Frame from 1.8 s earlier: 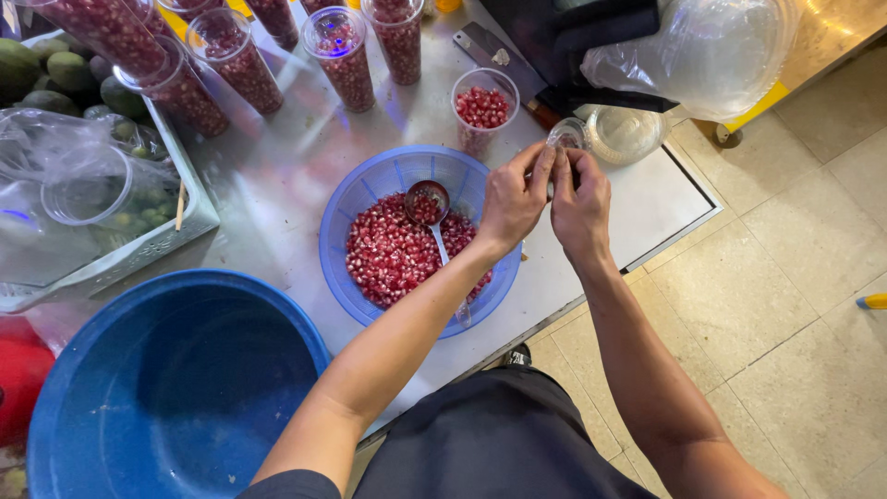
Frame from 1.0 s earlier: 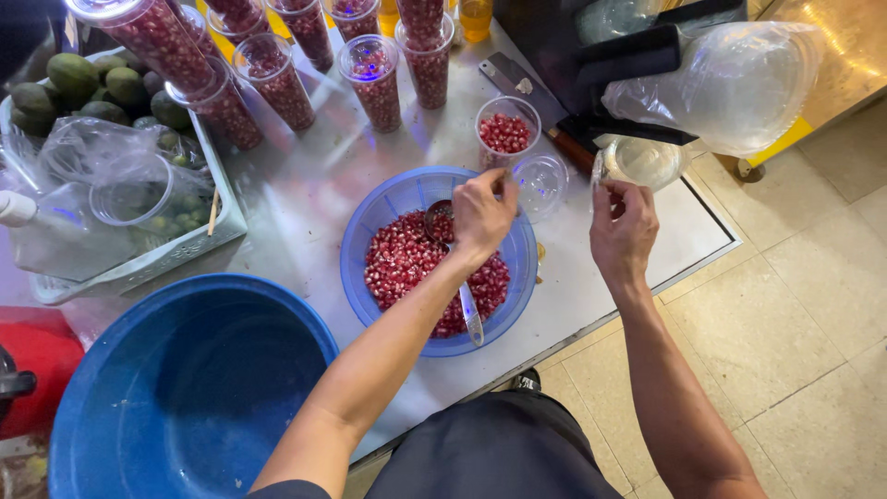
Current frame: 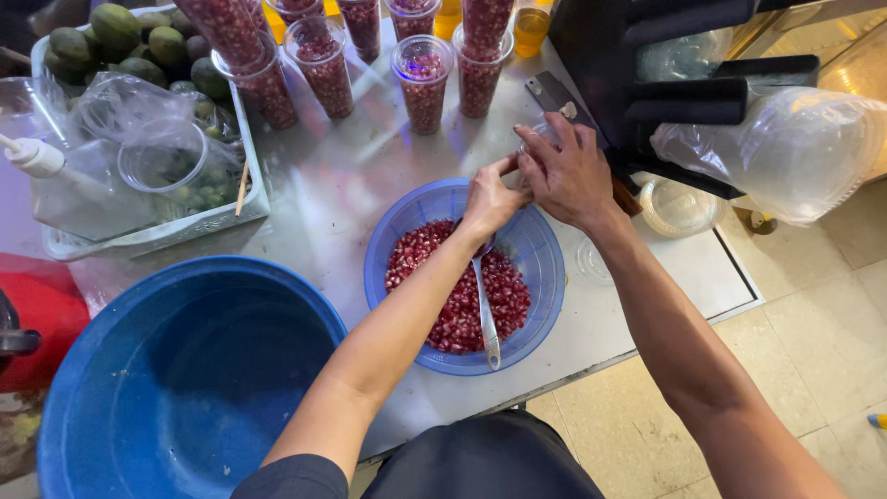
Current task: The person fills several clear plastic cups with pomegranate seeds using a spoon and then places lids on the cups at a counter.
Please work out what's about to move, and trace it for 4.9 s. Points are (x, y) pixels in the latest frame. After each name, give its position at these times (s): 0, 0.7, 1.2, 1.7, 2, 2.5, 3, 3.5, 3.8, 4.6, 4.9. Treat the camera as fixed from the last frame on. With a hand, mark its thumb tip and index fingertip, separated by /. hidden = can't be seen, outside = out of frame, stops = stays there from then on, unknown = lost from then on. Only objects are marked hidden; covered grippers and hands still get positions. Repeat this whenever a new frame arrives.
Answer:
clear plastic cup: (529, 161) (382, 57) (272, 1) (292, 7) (292, 7) (292, 7) (292, 7) hidden hidden hidden hidden
clear plastic cup: hidden hidden hidden hidden hidden hidden hidden (476, 192) (373, 214) (374, 217) (392, 208)
clear plastic lid: (542, 137) outside outside outside outside outside outside hidden hidden hidden hidden
perforated metal spoon: (484, 297) (484, 297) (484, 297) (484, 297) (484, 297) (484, 297) (484, 297) (484, 297) (462, 279) (515, 278) (527, 253)
left hand: (539, 188)/(527, 154) (365, 133)/(365, 119) (342, 145)/(346, 134) (410, 127)/(414, 115) (570, 159)/(575, 147) (678, 176)/(684, 156) (694, 169)/(696, 138) (516, 233)/(468, 132) (391, 214)/(357, 157) (370, 187)/(388, 192) (376, 176)/(396, 177)
right hand: (524, 165)/(521, 132) (380, 47)/outside outside (340, 3)/outside (708, 22)/(714, 18) outside outside (541, 230)/(532, 205) (470, 335)/(451, 315) (514, 294)/(511, 284) (547, 253)/(532, 251)

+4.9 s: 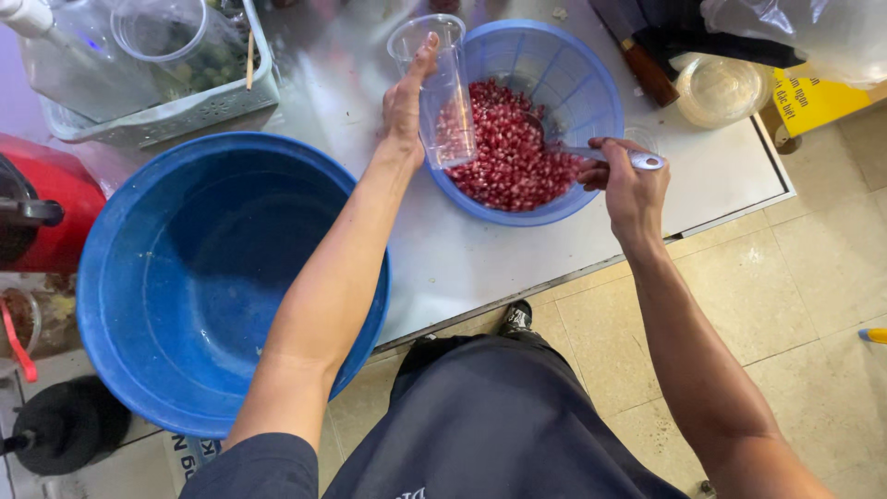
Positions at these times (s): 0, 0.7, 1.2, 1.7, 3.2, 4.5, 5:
clear plastic cup: (438, 91) (533, 79) (455, 103) (458, 121) (449, 113) (445, 88) (478, 101)
perforated metal spoon: (575, 151) (610, 96) (602, 127) (604, 147) (585, 128) (588, 161) (644, 103)
left hand: (427, 47)/(441, 58) (571, 110)/(528, 26) (494, 112)/(453, 51) (494, 130)/(460, 71) (483, 130)/(444, 58) (482, 103)/(426, 27) (501, 137)/(479, 47)
right hand: (609, 141)/(590, 140) (652, 120)/(643, 96) (604, 155)/(604, 133) (647, 128)/(623, 133) (628, 113)/(604, 116) (620, 146)/(601, 150) (720, 82)/(688, 84)

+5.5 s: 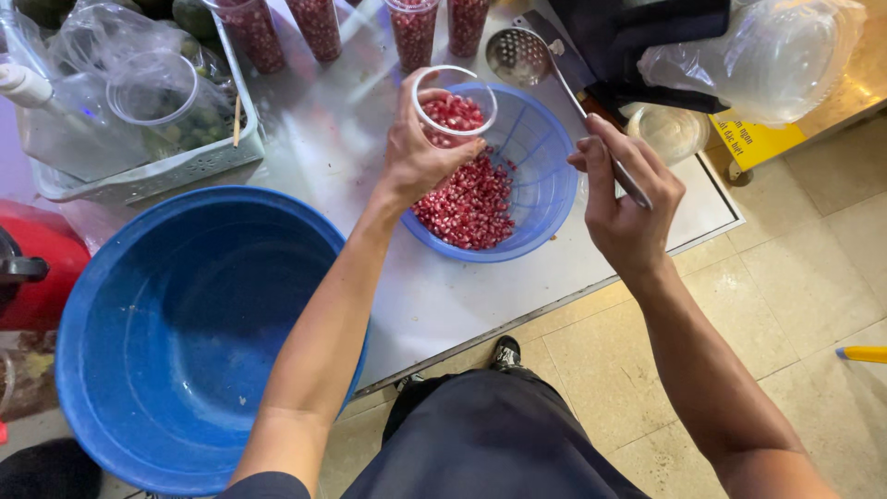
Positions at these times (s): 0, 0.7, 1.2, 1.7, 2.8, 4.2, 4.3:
clear plastic cup: (449, 119) (392, 118) (463, 122) (460, 105) (496, 110) (318, 101) (321, 107)
clear plastic lid: (594, 176) (594, 176) (594, 176) hidden (614, 111) (300, 71) (302, 73)
perforated metal spoon: (568, 94) (528, 167) (567, 94) (555, 134) (509, 205) stops
left hand: (481, 145)/(431, 68) (428, 139)/(370, 69) (491, 150)/(448, 77) (491, 136)/(442, 57) (523, 141)/(486, 63) (317, 153)/(296, 123) (317, 152)/(297, 125)
right hand: (588, 147)/(584, 121) (564, 155)/(548, 156) (624, 102)/(606, 91) (561, 161)/(558, 139) (603, 118)/(605, 97) (293, 111)/(273, 69) (296, 115)/(278, 55)

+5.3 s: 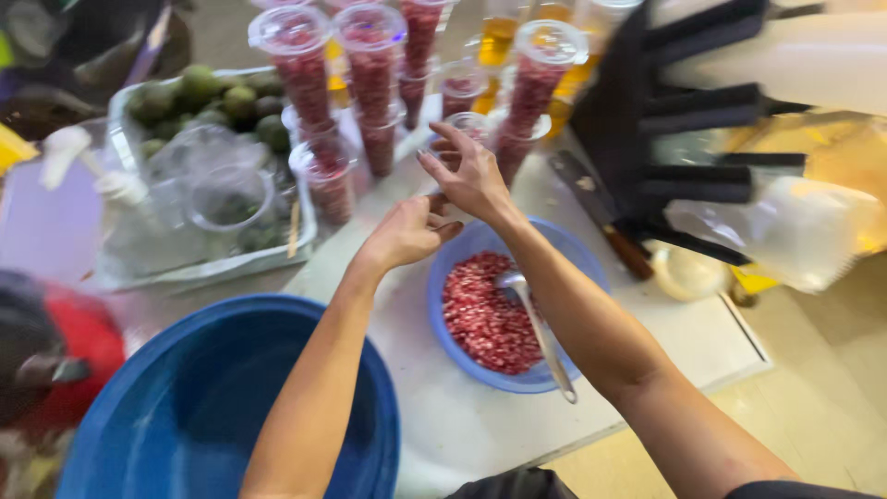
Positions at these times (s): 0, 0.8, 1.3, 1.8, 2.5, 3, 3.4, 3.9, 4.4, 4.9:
clear plastic cup: hidden outside (579, 248) (460, 266) (468, 242) (489, 259) (501, 234) (442, 268) (459, 273) (498, 260)
perforated metal spoon: (535, 322) (535, 322) (535, 322) (565, 300) (563, 284) (616, 259) (593, 247) (571, 309) (568, 314) (611, 264)
left hand: (455, 232)/(452, 209) (727, 239)/(743, 183) (575, 279)/(563, 189) (477, 253)/(473, 250) (477, 231)/(481, 228) (491, 297)/(465, 241) (512, 268)/(470, 212) (473, 282)/(439, 237) (480, 289)/(452, 245) (502, 295)/(484, 237)
right hand: (427, 157)/(439, 119) outside (621, 266)/(615, 249) (565, 320)/(559, 298) (583, 271)/(566, 275) (656, 244)/(633, 244) (614, 286)/(611, 270) (587, 313)/(582, 308) (591, 302)/(574, 300) (655, 258)/(632, 251)

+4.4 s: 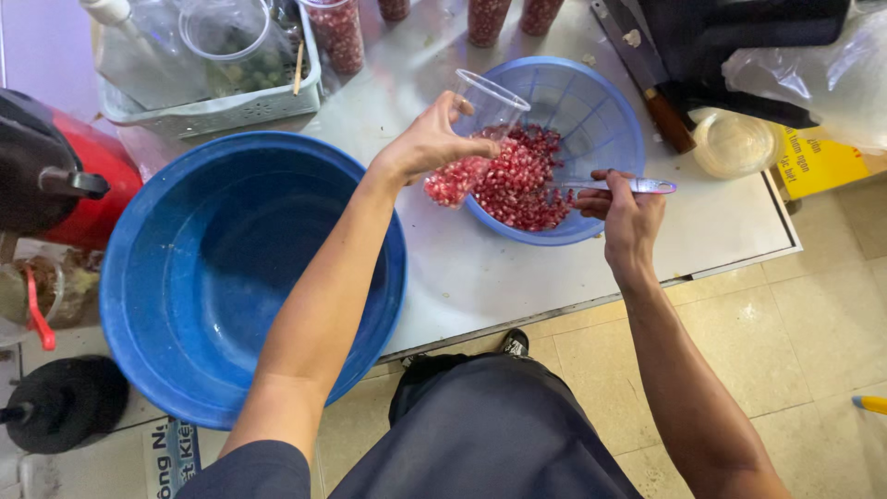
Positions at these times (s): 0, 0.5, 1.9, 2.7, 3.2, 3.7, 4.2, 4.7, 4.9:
clear plastic cup: (473, 137) (517, 122) (476, 118) (466, 94) (438, 102) (480, 109) (563, 85) (515, 81) (501, 87)
perforated metal spoon: (588, 186) (647, 114) (613, 143) (602, 140) (560, 172) (637, 126) (659, 110) (626, 170) (602, 192)
left hand: (494, 153)/(467, 107) (517, 162)/(503, 94) (485, 157)/(470, 92) (491, 132)/(452, 63) (468, 130)/(427, 68) (487, 151)/(470, 73) (574, 137)/(550, 44) (546, 135)/(508, 44) (535, 134)/(495, 55)
right hand: (615, 173)/(596, 173) (699, 106)/(673, 100) (674, 127)/(650, 130) (603, 147)/(606, 129) (581, 153)/(562, 159) (696, 100)/(668, 107) (672, 154)/(672, 135) (631, 174)/(630, 163) (617, 185)/(610, 183)

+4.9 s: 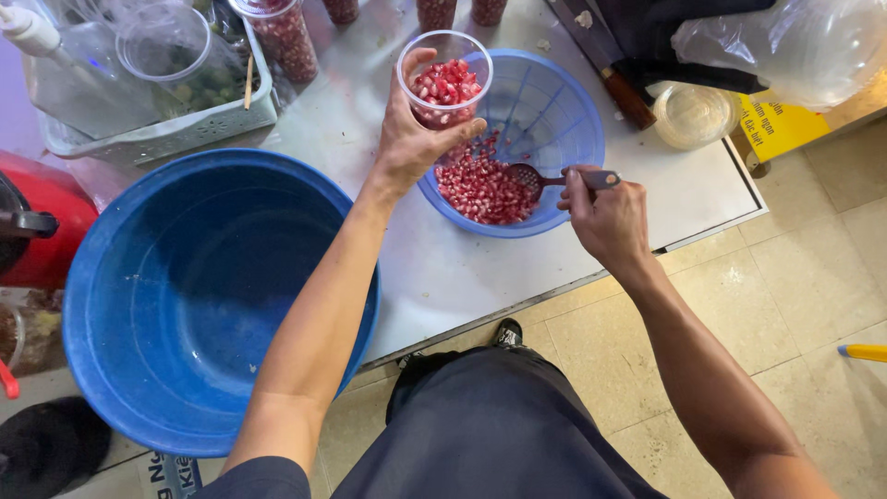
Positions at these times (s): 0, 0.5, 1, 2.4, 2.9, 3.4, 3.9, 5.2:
clear plastic cup: (443, 87) (474, 104) (506, 106) (563, 86) (570, 91) (585, 87) (620, 79) (374, 82)
clear plastic lid: hidden hidden hidden hidden hidden outside (738, 61) (466, 63)
perforated metal spoon: (557, 180) (651, 100) (644, 75) (534, 184) stops
left hand: (483, 131)/(434, 56) (500, 140)/(460, 72) (531, 148)/(495, 68) (582, 129)/(563, 53) (586, 135)/(574, 59) (603, 129)/(586, 52) (639, 128)/(612, 48) (408, 117)/(327, 45)
right hand: (572, 172)/(566, 170) (719, 85)/(689, 86) (712, 94)/(692, 78) outside outside (754, 9)/outside (730, 89)/(753, 71) (457, 103)/(459, 123)

